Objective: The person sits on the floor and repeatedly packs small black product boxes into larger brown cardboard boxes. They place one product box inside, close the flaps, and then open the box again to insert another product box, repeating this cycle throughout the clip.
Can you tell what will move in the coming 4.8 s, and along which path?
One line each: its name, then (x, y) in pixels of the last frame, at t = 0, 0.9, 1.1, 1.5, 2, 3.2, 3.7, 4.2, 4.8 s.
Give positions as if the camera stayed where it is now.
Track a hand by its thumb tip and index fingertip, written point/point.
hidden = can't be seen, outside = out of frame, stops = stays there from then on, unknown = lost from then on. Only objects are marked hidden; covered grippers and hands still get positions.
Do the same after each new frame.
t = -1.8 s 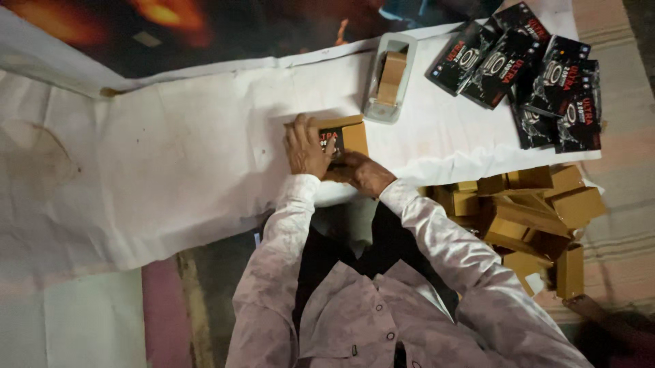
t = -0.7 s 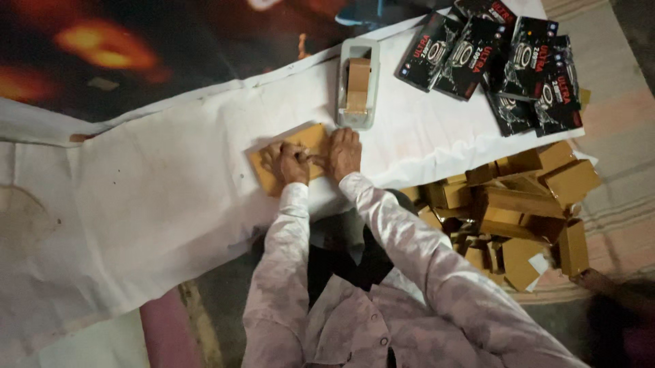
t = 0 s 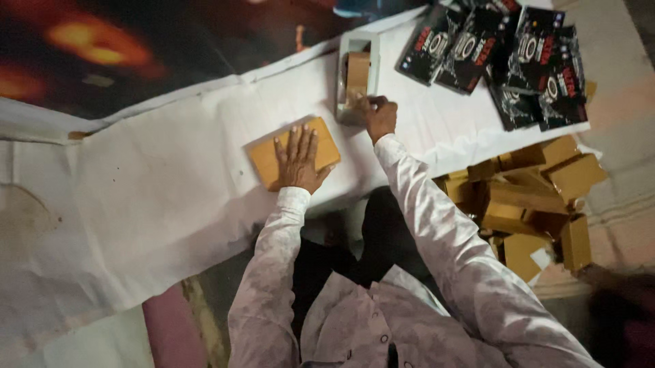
brown cardboard box: (294, 153) (291, 144) (291, 143) (290, 146) (281, 159) (282, 155) (284, 155) (287, 161) (295, 176)
strip of brown tape: hidden (349, 107) (350, 117) (350, 125) (302, 148) hidden hidden (288, 154) hidden
left hand: (335, 165)/(314, 129) (338, 157)/(334, 125) (338, 156)/(332, 124) (332, 159)/(336, 118) (315, 176)/(271, 132) (300, 175)/(270, 137) (293, 171)/(261, 134) (303, 191)/(261, 150) (300, 164)/(284, 142)
right hand: (360, 96)/(369, 102) (361, 101)/(355, 101) (352, 122)/(358, 128) (351, 132)/(359, 132) (308, 148)/(313, 152) (293, 177)/(292, 147) (288, 179)/(278, 154) (302, 200)/(304, 170) (282, 190)/(274, 159)

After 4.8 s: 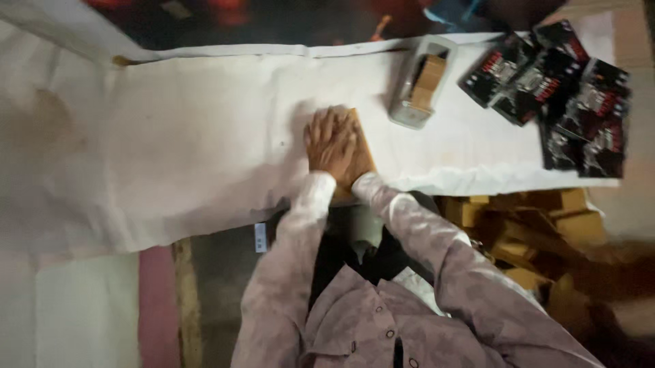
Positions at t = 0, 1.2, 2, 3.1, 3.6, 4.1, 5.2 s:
brown cardboard box: (345, 151) (345, 155) (354, 144) (347, 153) (344, 159) (348, 142) (341, 136)
left hand: (353, 141)/(345, 115) (324, 133)/(312, 125) (347, 124)/(333, 127) (355, 183)/(348, 130) (339, 171)/(327, 134) (339, 161)/(328, 134) (338, 121)/(326, 119)
right hand: (328, 161)/(330, 129) (364, 139)/(381, 117) (360, 123)/(371, 118) (357, 182)/(365, 126) (363, 175)/(368, 134) (372, 156)/(367, 125) (340, 121)/(353, 118)

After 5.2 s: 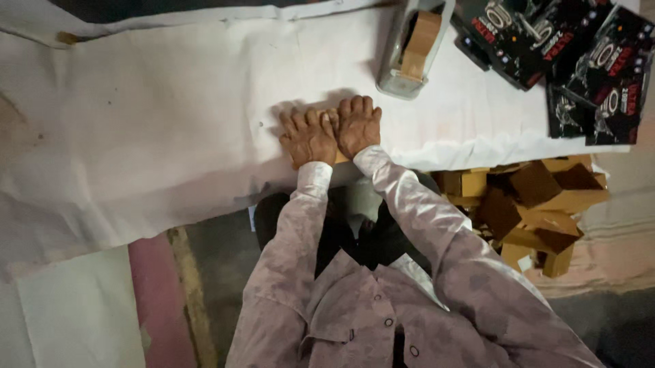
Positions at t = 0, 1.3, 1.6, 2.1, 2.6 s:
brown cardboard box: (333, 135) (332, 126) (346, 127) (362, 140) (364, 143)
left hand: (327, 119)/(313, 116) (309, 148)/(305, 152) (343, 104)/(336, 78) (343, 113)/(319, 117) (342, 140)/(326, 148)
right hand: (330, 117)/(345, 111) (325, 120)/(352, 91) (345, 119)/(354, 78) (382, 147)/(412, 131) (392, 138)/(415, 134)

